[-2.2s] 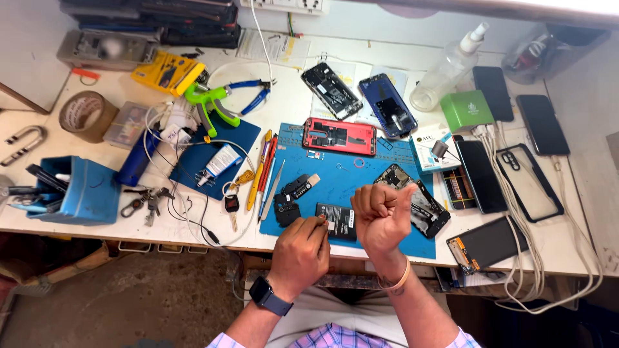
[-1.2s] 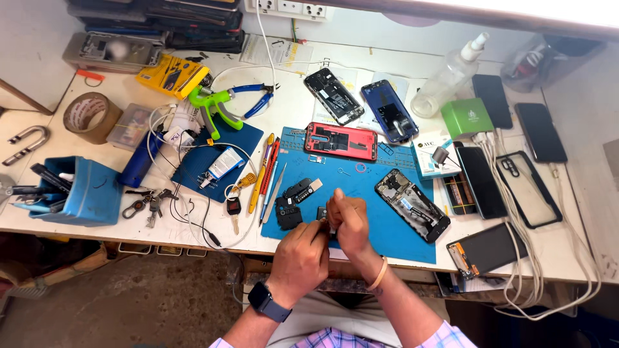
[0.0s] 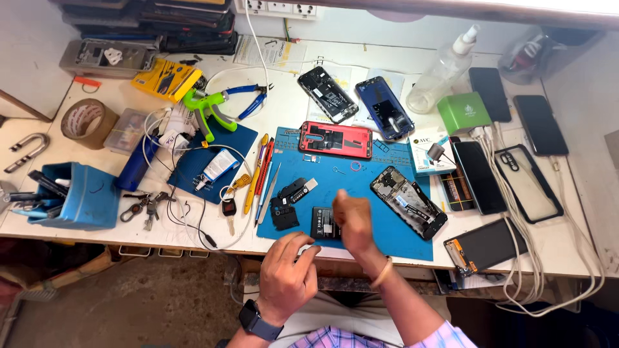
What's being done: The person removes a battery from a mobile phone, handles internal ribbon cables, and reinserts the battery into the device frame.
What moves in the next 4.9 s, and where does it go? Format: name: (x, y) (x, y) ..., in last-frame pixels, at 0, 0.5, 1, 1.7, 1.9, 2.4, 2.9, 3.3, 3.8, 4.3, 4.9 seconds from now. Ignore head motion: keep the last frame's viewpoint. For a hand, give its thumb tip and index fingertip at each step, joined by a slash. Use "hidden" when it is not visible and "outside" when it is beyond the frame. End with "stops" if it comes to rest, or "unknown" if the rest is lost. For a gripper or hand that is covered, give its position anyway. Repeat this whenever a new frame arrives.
black phone battery: (328, 223) (340, 235) (377, 242) (380, 239) (373, 236) (377, 230) (370, 226) (322, 207) (317, 200) (338, 174) (378, 203)
open phone frame with circuit board: (408, 202) (408, 202) (408, 202) (408, 202) (408, 202) (408, 202) (408, 202) (409, 197) (357, 211) (352, 209) (360, 213)
left hand: (307, 260)/(316, 248) (331, 245)/(331, 213) (362, 242)/(359, 235) (359, 229)/(366, 222) (355, 226)/(357, 227) (360, 233)/(355, 236) (349, 236)/(344, 251) (303, 227)/(299, 219) (289, 210)/(286, 201) (308, 189)/(303, 179) (351, 206)/(347, 202)
right hand: (349, 193)/(352, 223) (381, 193)/(374, 222) (381, 237)/(375, 224) (381, 232)/(377, 222) (380, 232)/(375, 229) (377, 226)/(372, 225) (390, 222)/(399, 206) (404, 220)/(422, 183) (365, 235)/(362, 196) (371, 218)/(364, 191) (390, 213)/(392, 207)

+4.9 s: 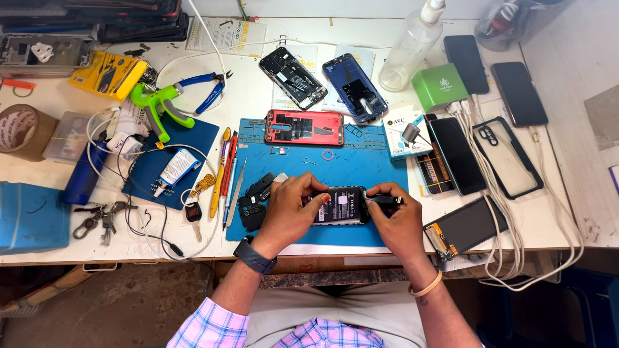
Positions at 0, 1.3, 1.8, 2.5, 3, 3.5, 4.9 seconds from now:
left hand: (327, 197)/(323, 194) (333, 200)/(335, 188) (339, 221)/(336, 186) (338, 221)/(334, 184) (330, 228)/(330, 215) (324, 236)/(330, 220) (292, 236)/(307, 215)
right hand: (370, 201)/(371, 194) (375, 202)/(377, 198) (378, 201)/(380, 198) (375, 199)/(377, 196) (353, 222)/(362, 198) (350, 226)/(344, 211) (332, 231)/(324, 213)

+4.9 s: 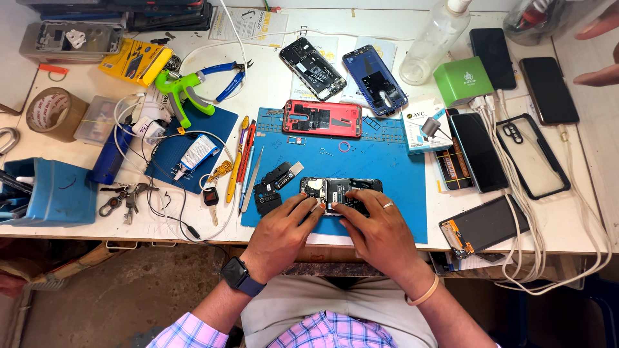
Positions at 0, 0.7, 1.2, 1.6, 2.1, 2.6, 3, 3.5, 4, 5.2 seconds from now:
left hand: (305, 225)/(320, 204) (306, 222)/(322, 203) (314, 223)/(321, 208) (315, 217)/(321, 207) (306, 223)/(321, 205) (308, 223)/(322, 205) (321, 223)/(322, 202) (326, 215)/(324, 210) stops

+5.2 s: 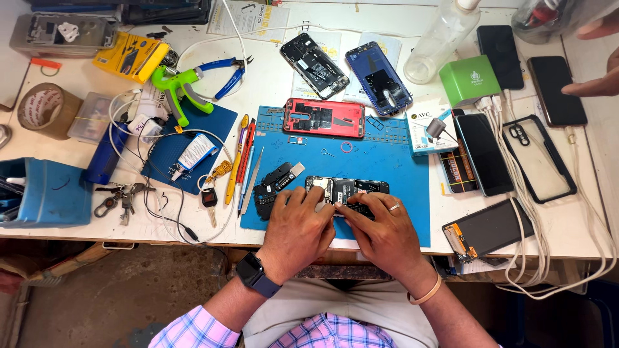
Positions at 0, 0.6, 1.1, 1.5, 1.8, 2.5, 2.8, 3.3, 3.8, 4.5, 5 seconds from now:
left hand: (329, 222)/(329, 208) (312, 224)/(320, 207) (309, 228)/(323, 206) (322, 223)/(325, 205) (326, 221)/(326, 206) (321, 222)/(325, 203) (323, 222)/(325, 208) (314, 226)/(325, 206) (330, 224)/(325, 213) (313, 223)/(322, 203) (307, 229)/(306, 216)
right hand: (349, 221)/(338, 204) (350, 221)/(339, 207) (349, 222)/(336, 208) (349, 221)/(338, 207) (348, 224)/(339, 208) (348, 224)/(339, 208) (348, 224)/(338, 210) (349, 223)/(337, 209) (348, 224)/(338, 209) (348, 224)/(337, 210) (352, 230)/(358, 175)

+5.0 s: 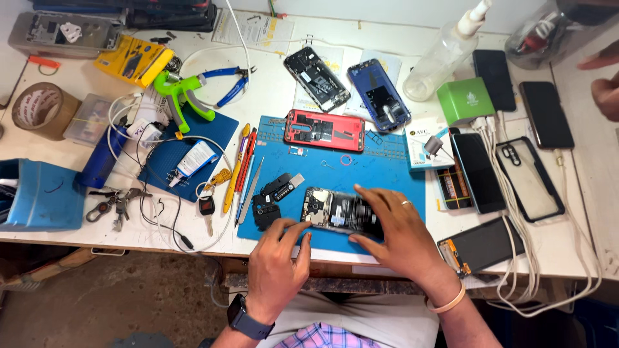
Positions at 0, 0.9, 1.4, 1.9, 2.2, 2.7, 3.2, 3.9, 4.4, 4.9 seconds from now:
black phone battery: (348, 214) (361, 232) (366, 227) (366, 227) (367, 228) (369, 227) (364, 229) (359, 234) (355, 224) (354, 224)
open phone frame with circuit board: (343, 213) (363, 219) (369, 213) (368, 213) (367, 213) (369, 212) (368, 215) (364, 218) (358, 209) (356, 211)
left hand: (307, 237)/(306, 224) (350, 223)/(349, 222) (351, 239)/(359, 207) (354, 234)/(356, 193) (354, 231)/(357, 192) (357, 228)/(357, 191) (340, 242)/(347, 214) (346, 221)/(343, 213) (341, 206)/(341, 212) (346, 206)/(336, 217)
right hand: (352, 239)/(359, 184) (383, 189)/(362, 171) (384, 187)/(370, 168) (371, 202)/(367, 167) (369, 206)/(367, 167) (369, 205)/(367, 168) (359, 208)/(371, 167) (357, 209)/(359, 173) (365, 199)/(355, 181) (357, 203)/(353, 186)

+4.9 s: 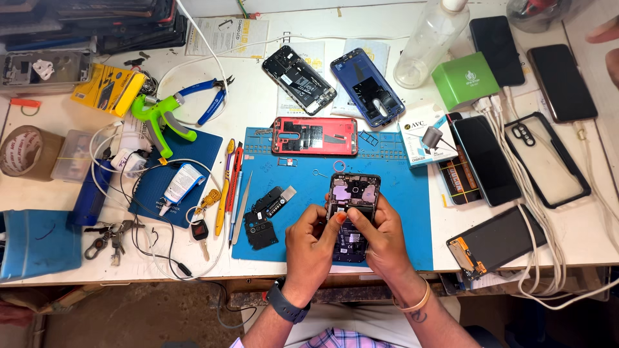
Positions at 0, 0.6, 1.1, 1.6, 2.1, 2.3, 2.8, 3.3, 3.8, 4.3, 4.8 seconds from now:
left hand: (341, 215)/(333, 226) (334, 213)/(319, 204) (332, 210)/(333, 190) (335, 207)/(336, 196) (336, 206)/(335, 196) (337, 211)/(336, 193) (336, 207)/(337, 196) (335, 210)/(337, 193) (337, 208)/(337, 199) stops
right hand: (351, 211)/(347, 192) (338, 223)/(348, 190) (337, 227)/(346, 192) (336, 227)/(345, 195) (339, 221)/(347, 194) (340, 218)/(349, 194) (339, 219)/(347, 195) (339, 219)/(348, 195) (339, 220)/(348, 196) stops

